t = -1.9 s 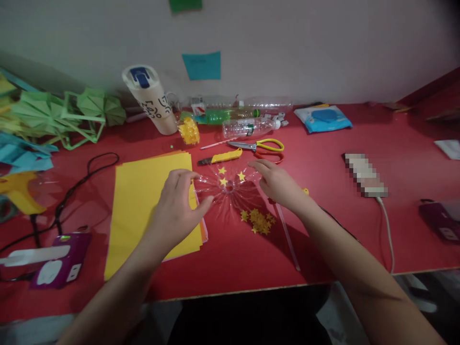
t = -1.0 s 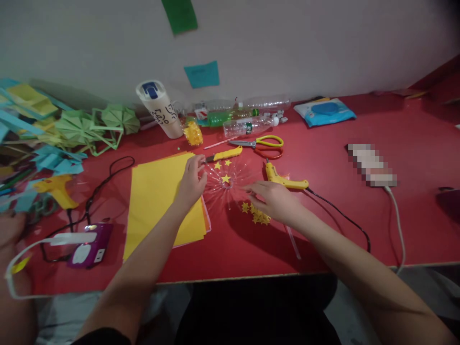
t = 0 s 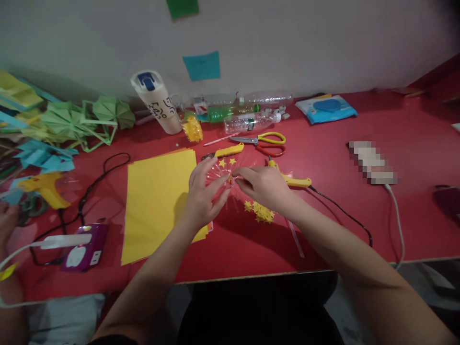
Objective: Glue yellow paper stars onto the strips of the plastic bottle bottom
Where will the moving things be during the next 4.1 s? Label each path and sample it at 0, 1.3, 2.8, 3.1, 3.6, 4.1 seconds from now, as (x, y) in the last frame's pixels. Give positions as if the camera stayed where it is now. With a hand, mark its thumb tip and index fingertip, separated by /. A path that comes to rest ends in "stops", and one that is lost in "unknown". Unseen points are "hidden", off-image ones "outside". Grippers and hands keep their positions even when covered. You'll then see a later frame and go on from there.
left hand: (226, 188)/(233, 177) (223, 185)/(221, 169) (249, 218)/(260, 216) (252, 218)/(263, 217) (256, 212)/(257, 209) (252, 210)/(253, 214)
right hand: (238, 177)/(235, 178) (250, 191)/(246, 194) (264, 211)/(264, 213) (261, 205)/(264, 212) (260, 210)/(254, 216) (261, 208)/(258, 212)

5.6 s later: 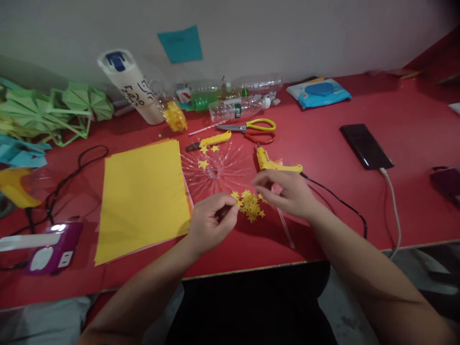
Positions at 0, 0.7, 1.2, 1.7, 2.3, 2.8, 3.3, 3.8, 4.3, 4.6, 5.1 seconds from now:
yellow hot glue gun: (267, 164) (299, 150) (266, 190) (264, 190) (265, 190) (266, 190) (272, 189) (272, 165) (292, 165) stops
yellow paper star: (238, 204) (212, 181) (214, 183) (214, 182) (214, 182) (214, 182) (217, 186) (219, 188) (217, 199) (215, 195) (216, 164)
left hand: (235, 205)/(236, 215) (209, 186)/(210, 194) (211, 187)/(213, 196) (210, 187)/(211, 198) (210, 187)/(212, 198) (210, 187)/(212, 198) (211, 189)/(216, 199) (217, 194)/(214, 199) (214, 203)/(212, 207) (214, 198)/(211, 206) (214, 168)/(211, 157)
right hand: (261, 186)/(254, 186) (279, 164)/(279, 160) (260, 203)/(249, 201) (257, 202)/(248, 203) (253, 202)/(252, 205) (252, 204)/(249, 204) (255, 197)/(265, 198) (285, 173)/(276, 167) (224, 201)/(215, 201) (218, 195)/(216, 200) (218, 161)/(218, 166)

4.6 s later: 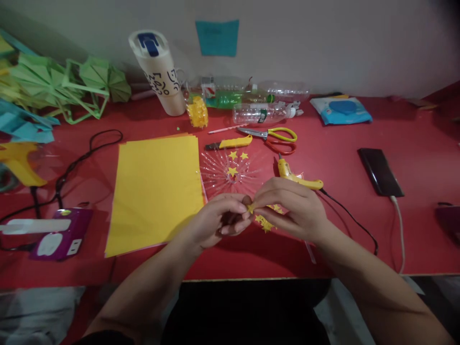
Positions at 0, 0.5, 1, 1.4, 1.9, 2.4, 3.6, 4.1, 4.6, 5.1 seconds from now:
yellow paper star: (251, 208) (251, 175) (247, 171) (245, 174) (245, 173) (244, 173) hidden hidden hidden (243, 168)
left hand: (249, 210)/(243, 217) (240, 175)/(241, 164) (240, 169)/(241, 168) (237, 172)/(244, 169) (239, 173)/(246, 170) (237, 175)/(242, 171) (244, 175)/(248, 165) (243, 175)/(245, 169) (243, 174)/(244, 167) (220, 161)/(224, 151)
right hand: (256, 209)/(255, 214) (254, 171)/(253, 176) (251, 166)/(250, 172) (248, 173)/(248, 177) (248, 169)/(247, 174) (246, 171)/(248, 174) (263, 163)/(260, 165) (266, 163)/(261, 165) (261, 165)/(249, 165) (261, 170)/(245, 168)

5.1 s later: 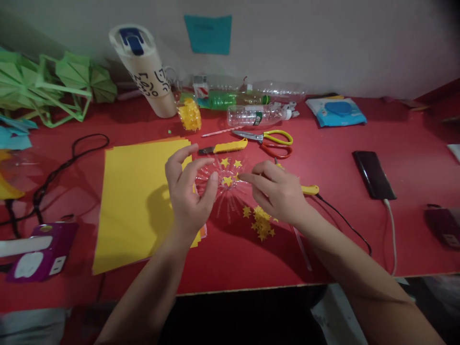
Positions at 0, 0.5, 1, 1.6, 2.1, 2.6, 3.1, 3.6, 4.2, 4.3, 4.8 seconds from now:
yellow paper star: (237, 178) (238, 177) (238, 177) (239, 177) (239, 174) (242, 171) (240, 166) stops
left hand: (213, 173)/(217, 163) (190, 164)/(193, 175) (144, 148)/(148, 176) (204, 172)/(205, 170) (206, 177)/(206, 178) (200, 176)/(201, 180) (197, 174)/(199, 180) (196, 175)/(199, 180) (218, 189)/(222, 194) (222, 192)/(226, 197) (236, 207)/(241, 209)
right hand: (256, 181)/(240, 178) (272, 179)/(258, 174) (274, 180)/(261, 175) (259, 194)/(251, 187) (258, 174)/(248, 174) (260, 166)/(250, 165) (257, 157)/(247, 157) (282, 167)/(274, 167) (273, 201)/(272, 205) (273, 205)/(273, 209) (268, 212)/(272, 218)

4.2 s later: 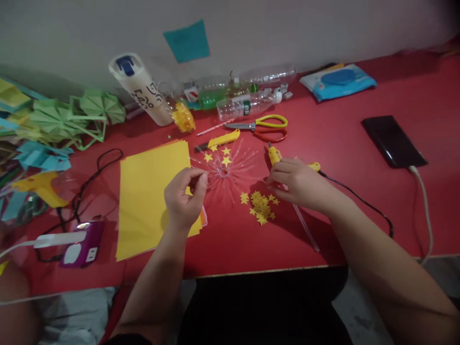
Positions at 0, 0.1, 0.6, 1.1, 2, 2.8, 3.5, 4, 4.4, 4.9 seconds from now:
yellow hot glue gun: (277, 158) (277, 158) (277, 158) (277, 158) (279, 166) (289, 172) (275, 191) stops
yellow paper star: hidden hidden hidden hidden (232, 190) (220, 179) (221, 181) stops
left hand: (204, 176)/(208, 180) (208, 178)/(213, 183) (221, 189)/(227, 192) (235, 199)/(241, 203) (227, 193)/(229, 204) (216, 183)/(218, 189) (219, 186)/(222, 195) stops
right hand: (267, 184)/(269, 189) (268, 189)/(270, 194) (266, 197)/(271, 203) (264, 192)/(268, 198) (295, 174)/(282, 166) (277, 185)/(266, 181) (265, 206)/(262, 204) (262, 204)/(260, 202) (259, 204)/(258, 202) (260, 208)/(260, 203)

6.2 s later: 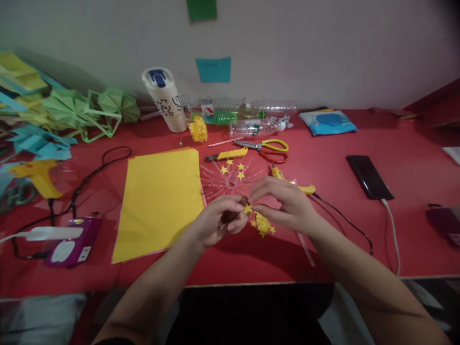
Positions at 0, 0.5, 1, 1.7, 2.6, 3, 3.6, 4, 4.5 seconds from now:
yellow paper star: (248, 209) (259, 176) (248, 165) (241, 164) (236, 170) stops
left hand: (244, 210)/(238, 215) (227, 183)/(231, 186) (229, 166)/(232, 168) (230, 173)/(230, 175) (231, 172)/(234, 174) stops
right hand: (249, 208)/(248, 208) (256, 176)/(260, 183) (249, 162)/(251, 169) (243, 162)/(246, 168) (241, 167)/(240, 172) (240, 169)/(239, 172) stops

